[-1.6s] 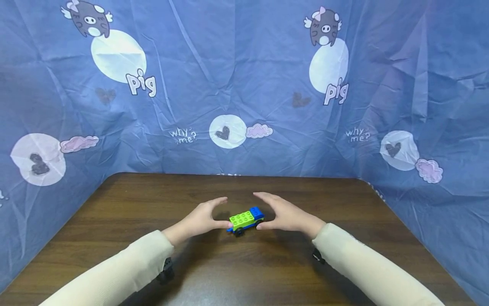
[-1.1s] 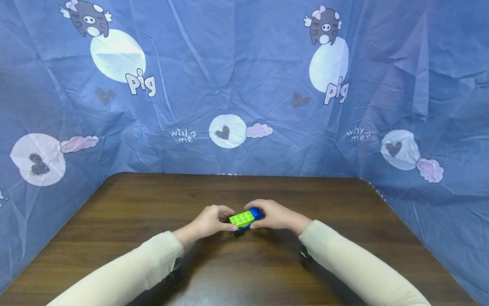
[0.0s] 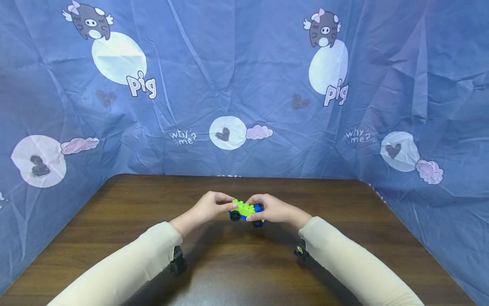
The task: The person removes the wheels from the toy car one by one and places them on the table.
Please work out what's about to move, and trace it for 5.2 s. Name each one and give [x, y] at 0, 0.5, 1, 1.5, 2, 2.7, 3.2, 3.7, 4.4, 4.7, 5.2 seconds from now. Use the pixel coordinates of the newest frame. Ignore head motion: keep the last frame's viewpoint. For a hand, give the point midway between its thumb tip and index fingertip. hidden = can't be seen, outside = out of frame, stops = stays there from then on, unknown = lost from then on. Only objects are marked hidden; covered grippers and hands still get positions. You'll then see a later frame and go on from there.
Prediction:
green and blue toy car: [247, 211] [247, 208] [249, 203] [252, 202] [251, 202] [252, 203] [253, 203] stops
black toy wheel: [235, 216] [234, 205] [238, 199] [242, 199] [240, 199] [242, 199] [244, 199] stops
left hand: [235, 202] [235, 192] [230, 188] [240, 200] [239, 201] [240, 202] [243, 202] stops
right hand: [243, 209] [241, 208] [245, 202] [247, 201] [245, 202] [244, 204] [246, 204] [246, 204] [247, 200] stops

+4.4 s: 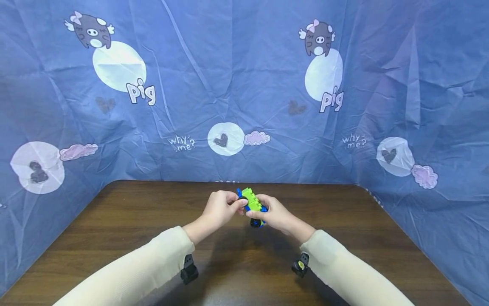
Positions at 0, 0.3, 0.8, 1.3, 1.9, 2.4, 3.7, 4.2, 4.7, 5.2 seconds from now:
green and blue toy car: [253, 205] [254, 206] [255, 208] [257, 208] [256, 205] [260, 205] [267, 207] [265, 209] [262, 211] [261, 212]
black toy wheel: [244, 201] [245, 201] [246, 203] [248, 202] [247, 199] [240, 200] [228, 197] [224, 201] [216, 206] [211, 208]
black toy wheel: [255, 223] [255, 224] [256, 226] [258, 224] [258, 220] [260, 217] [265, 219] [264, 221] [261, 225] [260, 226]
left hand: [243, 203] [243, 204] [244, 206] [246, 205] [246, 202] [239, 201] [225, 196] [220, 197] [213, 202] [208, 203]
right hand: [245, 205] [245, 205] [245, 204] [248, 202] [248, 200] [252, 197] [262, 202] [260, 204] [257, 206] [256, 208]

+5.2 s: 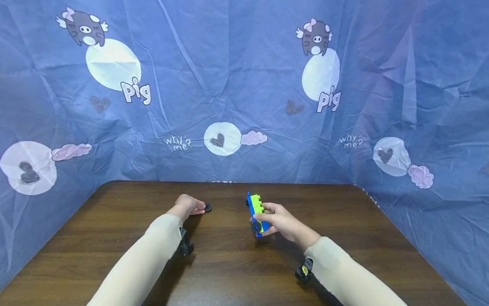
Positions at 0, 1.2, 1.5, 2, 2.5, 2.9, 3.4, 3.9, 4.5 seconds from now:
left hand: [205, 204] [202, 202] [205, 200] [216, 203] [234, 210] [247, 211] [251, 219] [252, 219] [253, 225]

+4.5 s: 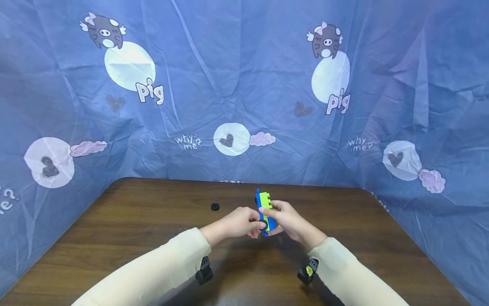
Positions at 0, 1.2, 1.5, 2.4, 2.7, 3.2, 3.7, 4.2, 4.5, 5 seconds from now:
black toy wheel: [264, 225] [264, 223] [265, 224] [263, 224] [263, 224] [266, 223] [260, 219] [252, 213] [244, 207] [237, 207]
left hand: [260, 225] [262, 223] [261, 224] [260, 224] [260, 223] [262, 221] [258, 217] [248, 211] [240, 207] [233, 204]

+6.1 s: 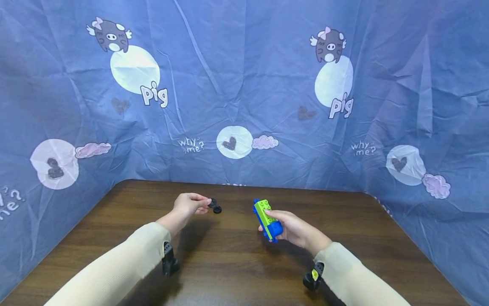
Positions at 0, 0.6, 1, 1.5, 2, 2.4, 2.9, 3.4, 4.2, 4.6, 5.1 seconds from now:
green and blue toy car: [267, 220] [263, 223] [264, 224] [265, 227] [265, 227] [266, 218] [266, 209] [263, 209] [256, 214] [252, 211] [247, 211]
black toy wheel: [212, 202] [205, 206] stops
left hand: [210, 199] [203, 202] [199, 203] [197, 202] [198, 202] [194, 193] [210, 188] [231, 193] [242, 203] [238, 203] [235, 205]

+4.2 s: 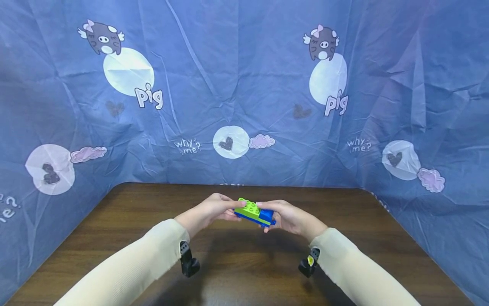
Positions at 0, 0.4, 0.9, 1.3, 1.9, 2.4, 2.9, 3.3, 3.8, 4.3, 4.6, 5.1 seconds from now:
left hand: [240, 202] [236, 203] [233, 205] [233, 206] [234, 207] [237, 211] [243, 217] [248, 222] [251, 227] [246, 216] [243, 210] [245, 215]

